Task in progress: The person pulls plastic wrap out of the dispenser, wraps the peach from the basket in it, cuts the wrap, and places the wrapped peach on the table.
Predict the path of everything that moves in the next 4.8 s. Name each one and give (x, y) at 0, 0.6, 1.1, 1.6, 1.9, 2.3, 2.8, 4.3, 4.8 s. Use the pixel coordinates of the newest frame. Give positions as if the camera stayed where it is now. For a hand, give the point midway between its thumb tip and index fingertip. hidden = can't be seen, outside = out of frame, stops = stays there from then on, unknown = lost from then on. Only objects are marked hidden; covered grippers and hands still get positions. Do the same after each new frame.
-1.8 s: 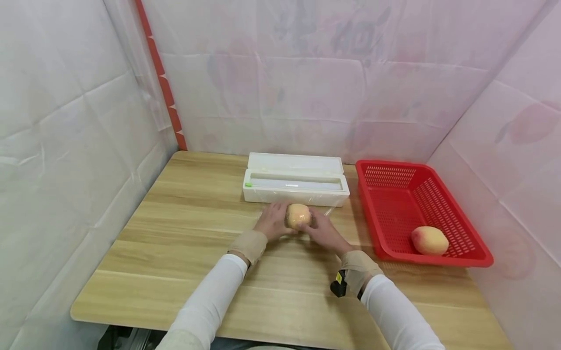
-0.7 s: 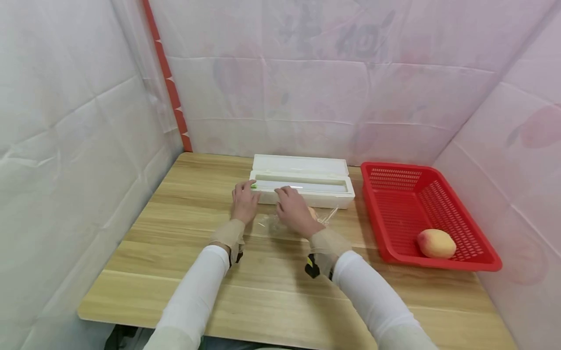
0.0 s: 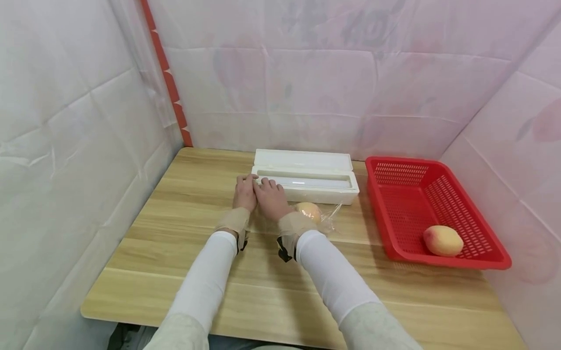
left hand: (264, 182) (263, 185) (265, 185) (265, 185) (264, 184) (265, 183) (265, 183) (315, 215) (312, 214)
right hand: (262, 190) (267, 191) (278, 193) (289, 193) (302, 193) (320, 193) (348, 195) (319, 213) (319, 210)

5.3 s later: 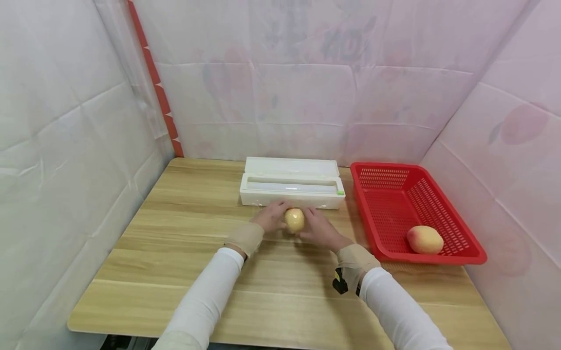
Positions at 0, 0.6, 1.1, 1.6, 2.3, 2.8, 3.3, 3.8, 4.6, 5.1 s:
clear plastic wrap sheet: (295, 221) (296, 228) (299, 233) (303, 230) (297, 218) (299, 219) (302, 223) (305, 218) (302, 213) (298, 210)
left hand: (302, 222) (302, 230) (305, 231) (307, 226) (299, 220) (305, 222) (309, 227) (314, 221) (315, 210) (304, 211)
right hand: (307, 223) (304, 232) (306, 235) (310, 224) (313, 213) (320, 213) (315, 217) (316, 201) (315, 195) (314, 187)

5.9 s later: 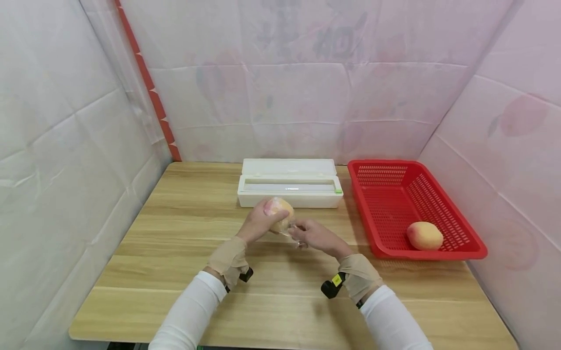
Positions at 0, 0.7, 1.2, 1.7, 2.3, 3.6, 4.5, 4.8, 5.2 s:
yellow-pink peach: (279, 212) (279, 211) (283, 215) (283, 214) (283, 212) (279, 219) (277, 218) (270, 218) (244, 216)
clear plastic wrap sheet: (282, 218) (282, 215) (283, 220) (283, 217) (283, 214) (278, 222) (278, 220) (273, 220) (247, 218)
left hand: (292, 209) (290, 206) (290, 204) (293, 207) (300, 211) (284, 205) (275, 211) (270, 215) (250, 213)
right hand: (296, 235) (297, 226) (295, 220) (295, 220) (296, 219) (297, 219) (304, 214) (299, 214) (299, 215)

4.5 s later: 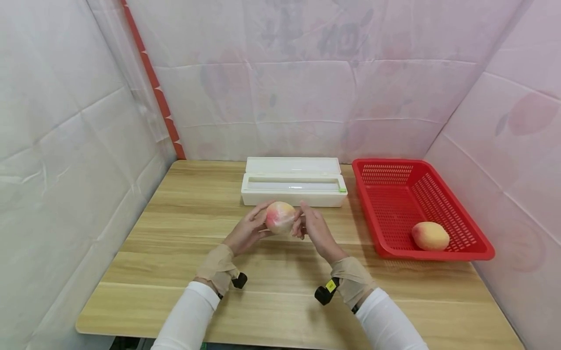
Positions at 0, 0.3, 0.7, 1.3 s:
yellow-pink peach: (280, 217) (273, 216) (247, 214) (219, 212)
clear plastic wrap sheet: (281, 219) (277, 218) (250, 216) (221, 214)
left hand: (278, 209) (273, 214) (253, 211) (226, 210)
right hand: (308, 212) (302, 213) (302, 214) (343, 198)

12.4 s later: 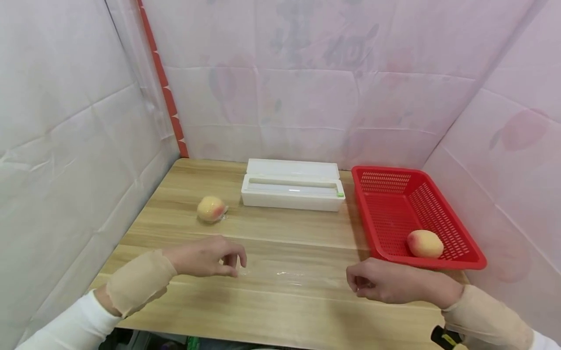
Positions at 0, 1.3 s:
left hand: (245, 277) (248, 298)
right hand: (366, 299) (350, 309)

